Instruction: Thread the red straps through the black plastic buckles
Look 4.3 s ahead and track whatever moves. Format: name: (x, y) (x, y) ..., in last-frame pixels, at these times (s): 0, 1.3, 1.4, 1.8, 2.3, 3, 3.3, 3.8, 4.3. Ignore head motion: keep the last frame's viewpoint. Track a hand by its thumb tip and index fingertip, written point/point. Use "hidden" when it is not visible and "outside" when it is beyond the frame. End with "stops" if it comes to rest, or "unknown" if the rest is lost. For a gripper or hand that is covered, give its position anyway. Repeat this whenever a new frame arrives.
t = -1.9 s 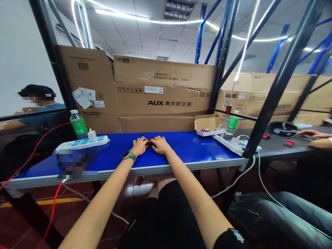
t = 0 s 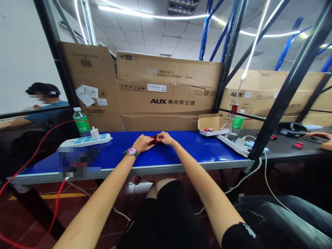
red strap: (155, 141) (150, 139) (150, 140) (149, 140) (148, 138) (144, 144) (141, 145) (134, 154) (129, 159)
left hand: (154, 145)/(154, 142) (150, 140)/(152, 135) (148, 139)/(149, 134) (144, 139)/(146, 135) (140, 137)/(142, 134) (132, 139)/(134, 134) (130, 136)/(133, 136) (140, 141)/(137, 138) (136, 144)/(139, 142)

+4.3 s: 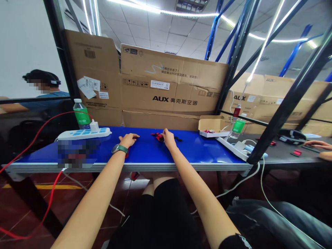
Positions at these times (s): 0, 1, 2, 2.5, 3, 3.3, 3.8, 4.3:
red strap: (158, 137) (153, 138) (157, 140) (152, 138) (145, 134) (144, 130) (140, 133) (137, 145)
left hand: (136, 139)/(139, 137) (151, 142)/(153, 137) (149, 142)/(152, 138) (150, 140)/(152, 137) (137, 130)/(137, 129) (131, 128)/(131, 126) (136, 125)/(134, 124) (141, 129)/(140, 129)
right hand: (162, 134)/(162, 134) (154, 141)/(154, 137) (171, 133)/(170, 126) (151, 141)/(153, 137) (152, 142)/(154, 140) (156, 138)/(157, 136) (174, 135)/(175, 135) (164, 136)/(163, 132)

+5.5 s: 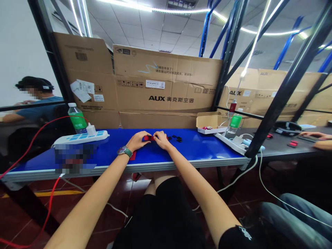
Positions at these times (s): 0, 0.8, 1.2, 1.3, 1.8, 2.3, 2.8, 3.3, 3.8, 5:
red strap: (148, 138) (149, 137) (152, 139) (148, 138) (149, 137) (139, 132) (138, 130) (147, 147) (143, 150) (141, 151)
red strap: hidden hidden hidden hidden hidden hidden (164, 136) (161, 133) (158, 129) (153, 137)
left hand: (151, 142)/(152, 136) (149, 139)/(150, 135) (146, 138)/(149, 135) (147, 138)/(149, 135) (147, 136)/(146, 137) (127, 128)/(126, 128) (129, 125)/(128, 125) (143, 133)/(141, 133) (146, 141)/(145, 139) (153, 141)/(152, 136)
right hand: (154, 137)/(153, 138) (154, 135)/(154, 137) (162, 134)/(160, 128) (154, 137)/(154, 132) (148, 141)/(152, 140) (150, 141)/(152, 139) (171, 135)/(172, 132) (164, 136)/(166, 132) (164, 131)/(162, 129) (156, 135)/(156, 137)

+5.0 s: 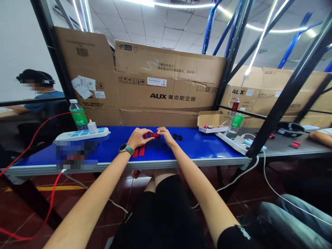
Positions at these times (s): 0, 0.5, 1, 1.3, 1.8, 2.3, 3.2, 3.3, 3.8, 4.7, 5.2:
red strap: (155, 135) (154, 133) (157, 136) (150, 134) (151, 134) (148, 129) (146, 129) (146, 129) (148, 142) stops
black plastic buckles: (177, 137) (177, 137) (177, 137) (177, 137) (177, 137) (177, 137) (177, 137) (177, 137) (177, 137) (169, 137) (167, 138)
left hand: (154, 139)/(153, 134) (154, 137)/(152, 132) (151, 135)/(149, 131) (152, 136)/(152, 132) (150, 136)/(148, 137) (138, 127)/(137, 129) (139, 125)/(139, 125) (138, 124)/(137, 125) (147, 134)/(146, 133) (151, 142)/(150, 137) (140, 132)/(142, 129)
right hand: (157, 133)/(157, 135) (160, 127)/(160, 131) (169, 132)/(172, 126) (150, 139)/(149, 133) (151, 137)/(152, 133) (157, 135)/(158, 133) (150, 137)/(149, 135) (149, 138)/(148, 136) (162, 133)/(161, 135) (160, 138)/(165, 134) (176, 133)/(176, 129)

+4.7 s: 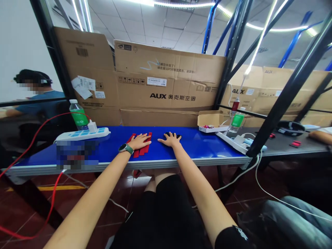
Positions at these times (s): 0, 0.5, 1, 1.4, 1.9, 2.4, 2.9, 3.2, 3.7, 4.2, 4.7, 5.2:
red strap: (133, 137) (129, 142) (126, 146) (129, 146) (129, 146) (129, 146) (129, 146) (125, 148) (131, 137) (142, 141) (155, 146) (147, 138)
black plastic buckles: (169, 137) (166, 137) (168, 138) (166, 138) (166, 137) (166, 137) (160, 136) hidden hidden hidden (166, 136) (166, 136)
left hand: (151, 142)/(150, 136) (140, 132)/(142, 129) (132, 137)/(134, 134) (133, 134)/(133, 133) (130, 137)/(131, 134) (130, 137)/(131, 134) (133, 137)/(135, 135) (132, 137)/(133, 135) (131, 137)/(129, 137) (130, 130)/(132, 128) (150, 138)/(151, 134) (145, 135)/(145, 130)
right hand: (160, 137)/(164, 134) (176, 133)/(175, 129) (176, 136)/(176, 134) (174, 135)/(175, 134) (175, 136)/(175, 133) (175, 135)/(175, 134) (167, 132)/(163, 130) (159, 136)/(157, 134) (159, 133)/(159, 134) (158, 131)/(158, 131) (162, 128)/(162, 128) (148, 143)/(150, 140)

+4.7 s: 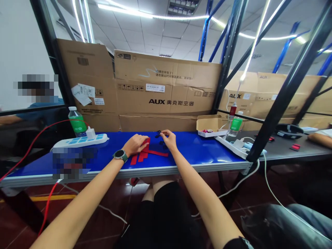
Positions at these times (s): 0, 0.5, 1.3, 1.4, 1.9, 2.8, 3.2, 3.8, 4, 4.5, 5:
red strap: (154, 152) (146, 144) (152, 135) (151, 136) (148, 141) (148, 141) (148, 140) (152, 149) (152, 150) (151, 150) (144, 151)
black plastic buckle: (159, 132) (152, 135) (141, 138) (141, 138) (143, 138) (146, 140) (147, 139) (149, 140) (149, 141) (151, 138) hidden
left hand: (149, 144)/(150, 139) (144, 140)/(144, 136) (140, 138)/(141, 138) (140, 137)/(141, 138) (142, 140)/(144, 137) (145, 143)/(147, 142) (145, 143)/(148, 143) (147, 145)/(149, 146) (147, 145)/(149, 147) (144, 142)/(148, 143) (144, 141)/(148, 141)
right hand: (161, 133)/(161, 133) (147, 149)/(149, 146) (156, 138)/(154, 139) (156, 138)/(153, 138) (151, 143)/(152, 145) (148, 143)/(148, 140) (148, 141)/(147, 138) (149, 141)/(149, 140) (148, 142)/(150, 140) (151, 139)/(150, 139) (148, 142)/(147, 142)

